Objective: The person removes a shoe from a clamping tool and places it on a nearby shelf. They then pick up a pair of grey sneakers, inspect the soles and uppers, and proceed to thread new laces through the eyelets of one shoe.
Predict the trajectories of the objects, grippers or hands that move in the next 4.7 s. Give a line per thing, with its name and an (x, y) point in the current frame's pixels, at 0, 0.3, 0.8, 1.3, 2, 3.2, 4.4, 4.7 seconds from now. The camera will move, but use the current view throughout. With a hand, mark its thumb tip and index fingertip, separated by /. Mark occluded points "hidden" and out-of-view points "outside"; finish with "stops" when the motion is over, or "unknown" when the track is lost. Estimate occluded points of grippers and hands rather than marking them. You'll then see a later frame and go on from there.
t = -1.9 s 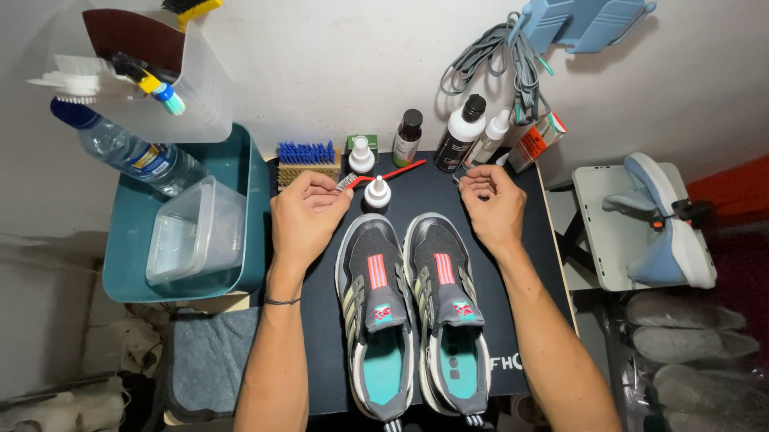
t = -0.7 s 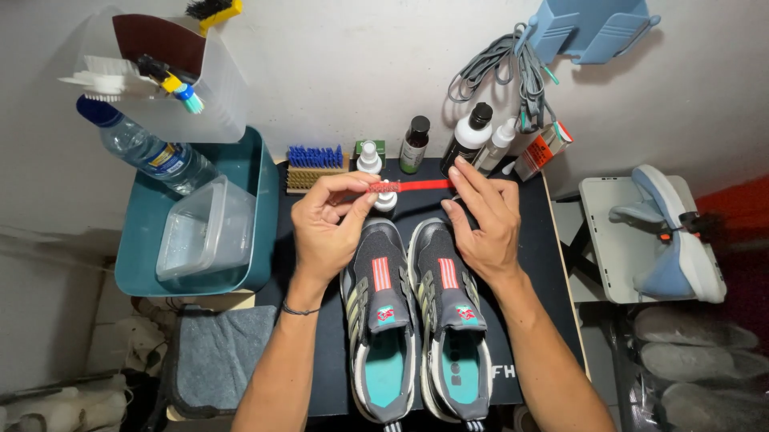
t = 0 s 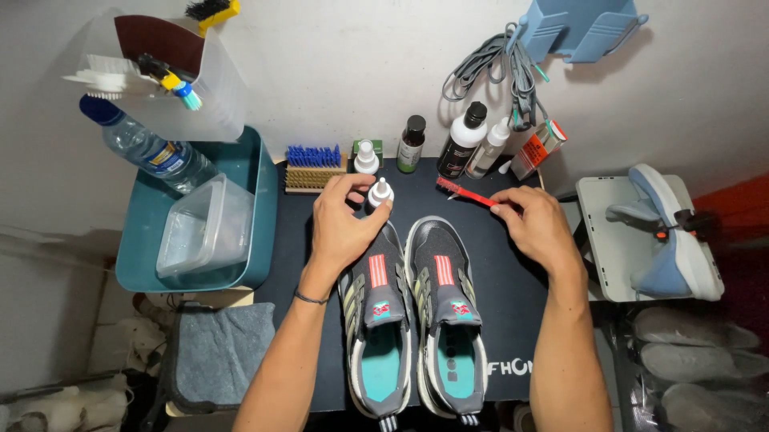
red toothbrush: (478, 198) (480, 198) (499, 198) (490, 206) (494, 201) (507, 209) (508, 219) (505, 213)
small bottle with white pointed nozzle: (380, 197) (383, 188) (387, 186) (394, 179) (394, 164) stops
left hand: (387, 204)/(373, 181) (392, 195)/(381, 177) (395, 200)/(380, 178) (399, 196)/(392, 175) (395, 178)/(389, 149) (402, 179)/(388, 138) (365, 189)/(366, 198) (364, 192)/(365, 199)
right hand: (495, 204)/(492, 199) (498, 205)/(494, 202) (507, 204)/(506, 197) (499, 213)/(498, 207) (502, 208)/(503, 201) (515, 222)/(517, 219) (506, 226)/(515, 225) (502, 217)/(512, 215)

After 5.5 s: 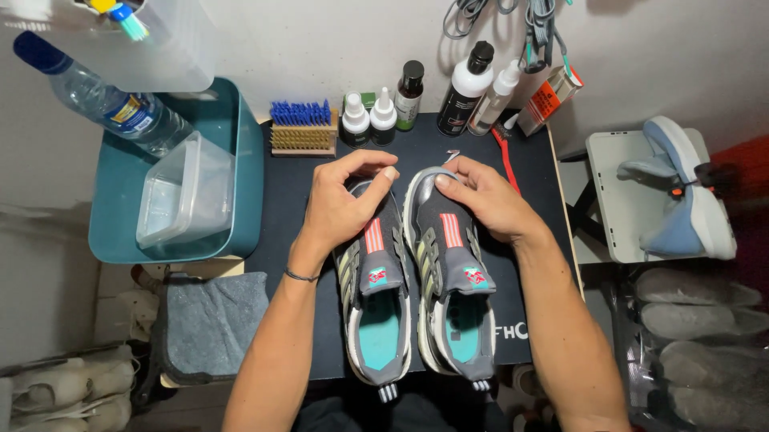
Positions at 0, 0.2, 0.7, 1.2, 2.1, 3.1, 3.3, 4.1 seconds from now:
grey sneaker with teal insole: (452, 274) (472, 257) (492, 255) (486, 256) (471, 252) (493, 216) (492, 216) (488, 222)
left hand: (390, 173)/(398, 161) (399, 182)/(410, 172) (455, 217)/(472, 196) (472, 239)/(494, 199) (462, 263)/(477, 217) (454, 230)/(470, 193) (454, 223)/(472, 190) (454, 230)/(460, 197)
right hand: (436, 179)/(434, 182) (466, 159)/(450, 162) (480, 150)/(463, 152) (477, 133)/(454, 155) (487, 151)/(501, 157) (541, 131)/(514, 105) (537, 132)/(512, 106) (524, 134)/(496, 110)

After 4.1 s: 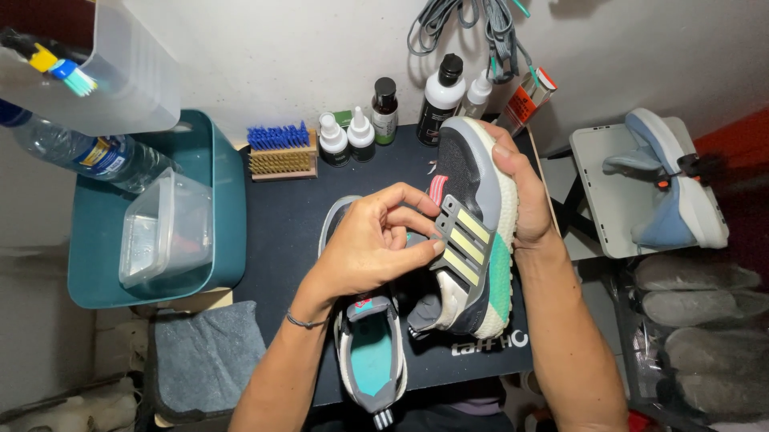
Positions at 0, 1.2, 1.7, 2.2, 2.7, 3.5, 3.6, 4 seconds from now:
left hand: (434, 252)/(437, 217) (432, 242)/(428, 192) (422, 234)/(426, 192) (423, 236)/(428, 190) (430, 245)/(434, 192) (433, 248)/(436, 185) stops
right hand: (497, 149)/(468, 124) (485, 153)/(461, 132) (484, 152)/(458, 132) stops

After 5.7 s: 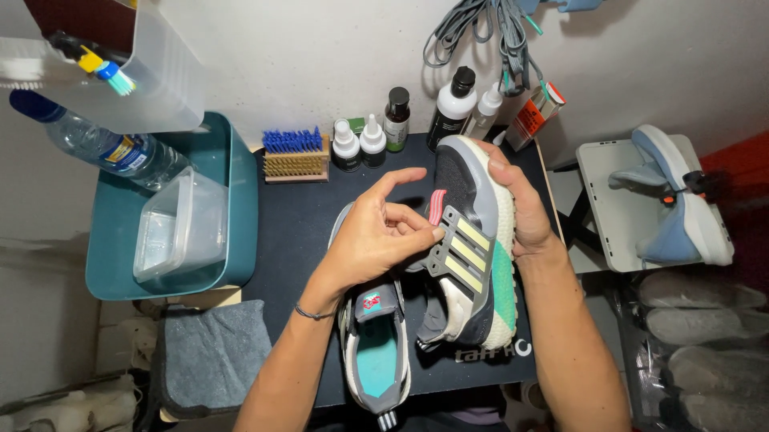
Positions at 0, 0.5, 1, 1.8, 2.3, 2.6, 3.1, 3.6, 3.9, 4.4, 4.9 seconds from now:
grey sneaker with teal insole: (473, 247) (477, 252) (468, 260) (479, 267) (483, 268) (478, 264) (480, 262) stops
grey sneaker with teal insole: (374, 308) (374, 308) (374, 308) (374, 308) (374, 308) (369, 312) (361, 307) (350, 306) (350, 312) (363, 307) (362, 302)
left hand: (434, 237)/(426, 177) (426, 219)/(423, 189) (433, 224)/(421, 205) (409, 206)/(418, 184) (362, 203)/(355, 205) (380, 208)/(359, 220) (365, 191)/(360, 209) (350, 187)/(338, 218) (351, 190)/(337, 223) (336, 179)/(341, 198) (351, 290)/(319, 230)
right hand: (491, 161)/(465, 142) (507, 169)/(479, 147) (488, 167)/(453, 148) (451, 183)/(442, 169) (455, 181)/(446, 168) (460, 180)/(454, 170) (474, 176)/(471, 166) (467, 221)/(459, 204) (384, 294)/(388, 245) (388, 256)/(386, 229) (394, 255)/(388, 233)

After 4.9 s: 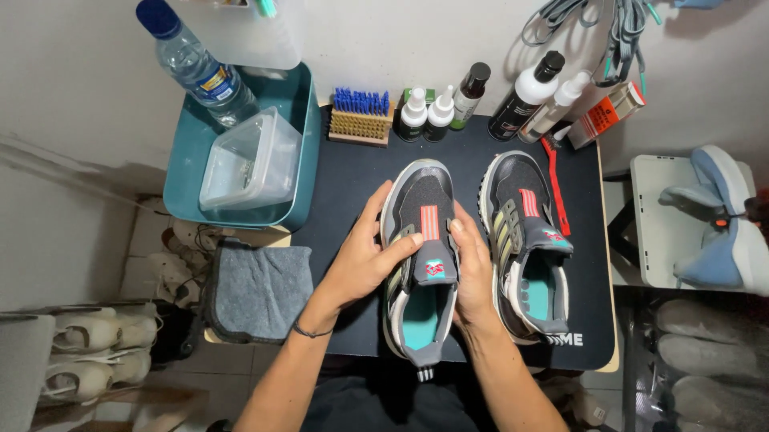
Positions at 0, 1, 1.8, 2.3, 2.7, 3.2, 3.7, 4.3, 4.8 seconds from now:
grey sneaker with teal insole: (419, 260) (421, 256) (424, 253) (422, 252) (414, 255) (405, 250) stops
left hand: (421, 244)/(389, 186) (414, 278)/(406, 222) (402, 275)/(405, 234) (425, 280)/(402, 227) (368, 235)/(380, 204) (366, 227)/(374, 194) (369, 229)/(372, 194) (376, 230)/(368, 195) (393, 246)/(371, 203)
right hand: (456, 223)/(449, 202) (462, 253)/(458, 222) (454, 280)/(457, 229) (451, 260)/(460, 225) (448, 254)/(457, 223) (451, 270)/(445, 225) (463, 270)/(446, 230) (466, 265)/(447, 232) (429, 250)/(440, 209)

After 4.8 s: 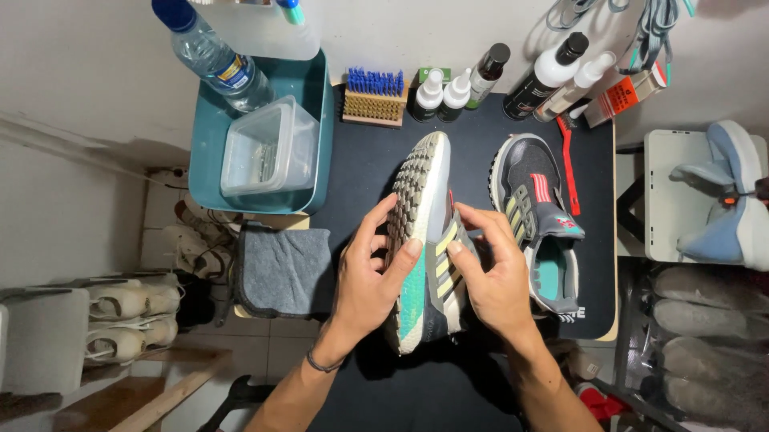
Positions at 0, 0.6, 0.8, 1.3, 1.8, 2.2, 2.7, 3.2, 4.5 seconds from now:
left hand: (417, 244)/(393, 199) (424, 248)/(392, 201) (424, 247)/(392, 201) (419, 245)/(394, 203) (418, 249)/(397, 197) (416, 247)/(400, 197) (401, 224)/(412, 215) (414, 221)/(396, 199) (433, 160)/(425, 153)
right hand: (448, 244)/(459, 203) (443, 252)/(467, 202) (437, 251)/(461, 203) (441, 249)/(458, 205) (476, 242)/(470, 216) (478, 245)/(464, 232) (477, 247)/(465, 231) (472, 253)/(462, 239) (562, 206)/(561, 180)

